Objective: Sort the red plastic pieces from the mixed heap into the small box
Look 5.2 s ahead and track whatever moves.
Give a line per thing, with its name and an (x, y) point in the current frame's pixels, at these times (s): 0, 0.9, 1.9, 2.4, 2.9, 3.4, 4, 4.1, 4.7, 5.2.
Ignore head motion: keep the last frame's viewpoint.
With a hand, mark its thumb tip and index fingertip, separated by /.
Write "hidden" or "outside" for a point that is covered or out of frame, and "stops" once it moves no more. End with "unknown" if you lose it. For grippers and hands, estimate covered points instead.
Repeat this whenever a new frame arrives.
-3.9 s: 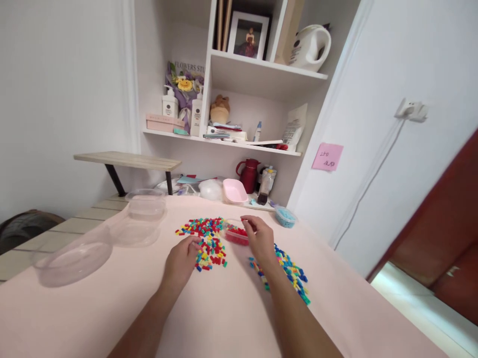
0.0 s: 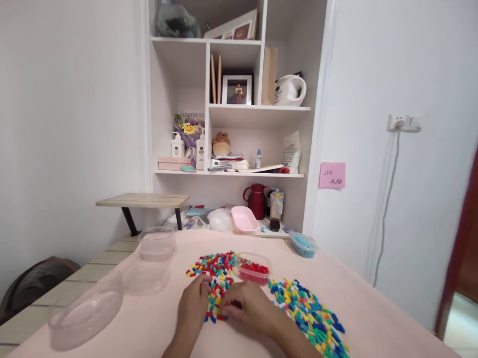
red plastic pieces: (222, 315) (222, 316) (236, 305) (235, 304) (226, 319) (248, 264) hidden hidden hidden hidden
right hand: (225, 312)/(218, 318) (223, 312)/(217, 319) (241, 295)/(233, 298) (233, 312)/(224, 312) (228, 330)/(222, 324) (250, 265)/(246, 265) (252, 273)/(247, 274) (249, 289)/(242, 291) (249, 303)/(238, 300) (247, 292)/(242, 293)

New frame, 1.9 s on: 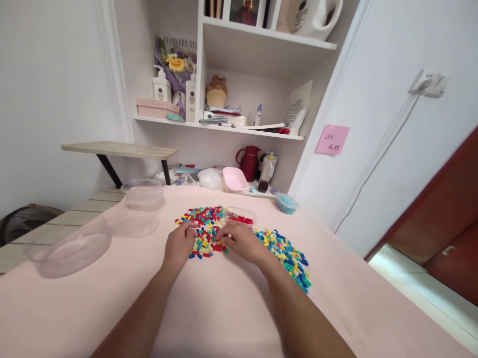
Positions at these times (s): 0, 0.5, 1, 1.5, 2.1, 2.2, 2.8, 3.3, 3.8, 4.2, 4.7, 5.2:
red plastic pieces: (219, 247) (217, 245) (208, 257) (233, 215) hidden hidden hidden hidden hidden hidden hidden hidden
right hand: (224, 239)/(216, 241) (215, 251)/(207, 252) (210, 264)/(205, 260) (235, 216)/(231, 215) (236, 222)/(231, 223) (231, 235)/(225, 236) (231, 245)/(221, 243) (230, 237)/(225, 238) (243, 213)/(239, 216) (230, 244)/(224, 241) (228, 246)/(224, 244) (247, 211)/(243, 210)

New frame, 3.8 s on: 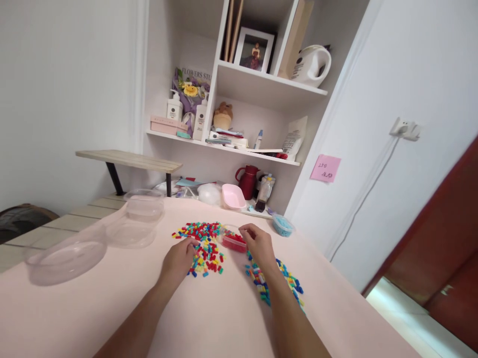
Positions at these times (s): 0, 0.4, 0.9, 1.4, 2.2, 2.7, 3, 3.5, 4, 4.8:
right hand: (242, 232)/(238, 234) (226, 263)/(220, 260) (225, 265)/(220, 262) (245, 230)/(242, 228) (218, 282)/(223, 270) (224, 274)/(221, 268) (224, 273)/(220, 267) (227, 256)/(223, 254) (241, 231)/(238, 231) (218, 274)/(215, 265)

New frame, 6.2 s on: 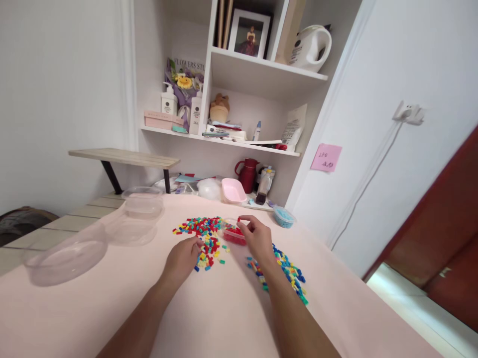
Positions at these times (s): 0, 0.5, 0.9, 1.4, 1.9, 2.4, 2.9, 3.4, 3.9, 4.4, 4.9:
red plastic pieces: hidden hidden hidden (223, 254) (222, 253) (219, 256) (244, 217) hidden hidden hidden hidden
left hand: (194, 247)/(203, 249) (195, 247)/(204, 248) (195, 247)/(204, 249) (196, 248)/(205, 250) (196, 249)/(206, 252) (196, 250)/(206, 252) (197, 248)/(207, 249) (189, 242)/(195, 238) stops
right hand: (239, 223)/(238, 221) (243, 223)/(240, 218) (221, 251)/(214, 252) (222, 265)/(218, 260) (220, 265)/(221, 263) (222, 264)/(218, 261) (247, 221)/(245, 221) (221, 249)/(213, 247) (226, 247)/(216, 247) (228, 254)/(221, 257) (225, 257)/(220, 257)

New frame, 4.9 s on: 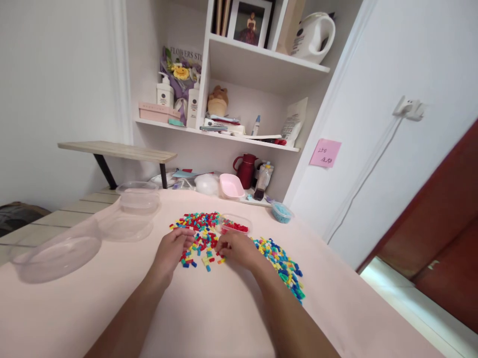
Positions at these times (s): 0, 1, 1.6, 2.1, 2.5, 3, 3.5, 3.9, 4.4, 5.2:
red plastic piece: hidden hidden hidden hidden hidden (217, 253) (215, 254) (239, 215) hidden hidden
left hand: (190, 238)/(194, 235) (180, 237)/(186, 232) (180, 238)/(185, 232) (179, 239)/(185, 232) (180, 237)/(185, 232) stops
right hand: (223, 252)/(218, 253) (228, 247)/(226, 250) (227, 254)/(220, 251) (230, 233)/(227, 234) (235, 224)/(231, 221) (221, 253)/(215, 252) (221, 255)/(216, 255) (242, 218)/(239, 216) (217, 254)/(217, 256) (221, 247)/(221, 249)

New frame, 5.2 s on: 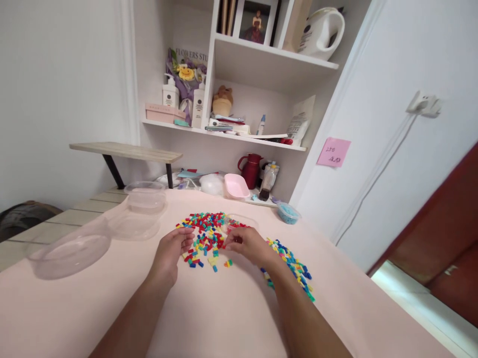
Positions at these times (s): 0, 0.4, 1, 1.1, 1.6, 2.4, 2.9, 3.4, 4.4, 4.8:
red plastic piece: hidden hidden hidden hidden (206, 259) (208, 261) (239, 215) hidden hidden hidden
left hand: (190, 236)/(193, 232) (190, 237)/(193, 231) (188, 238)/(192, 232) (188, 238)/(192, 232) (188, 238)/(191, 231) (189, 238)/(192, 231) (189, 237)/(191, 231) (183, 238)/(186, 231) stops
right hand: (227, 247)/(228, 249) (253, 213)/(252, 209) (195, 272)/(194, 263) (197, 270)/(193, 266) (217, 262)/(203, 262) (213, 261)/(211, 262) (244, 218)/(241, 218) (217, 242)/(207, 237) (213, 262)/(198, 265) (208, 260)/(187, 255)

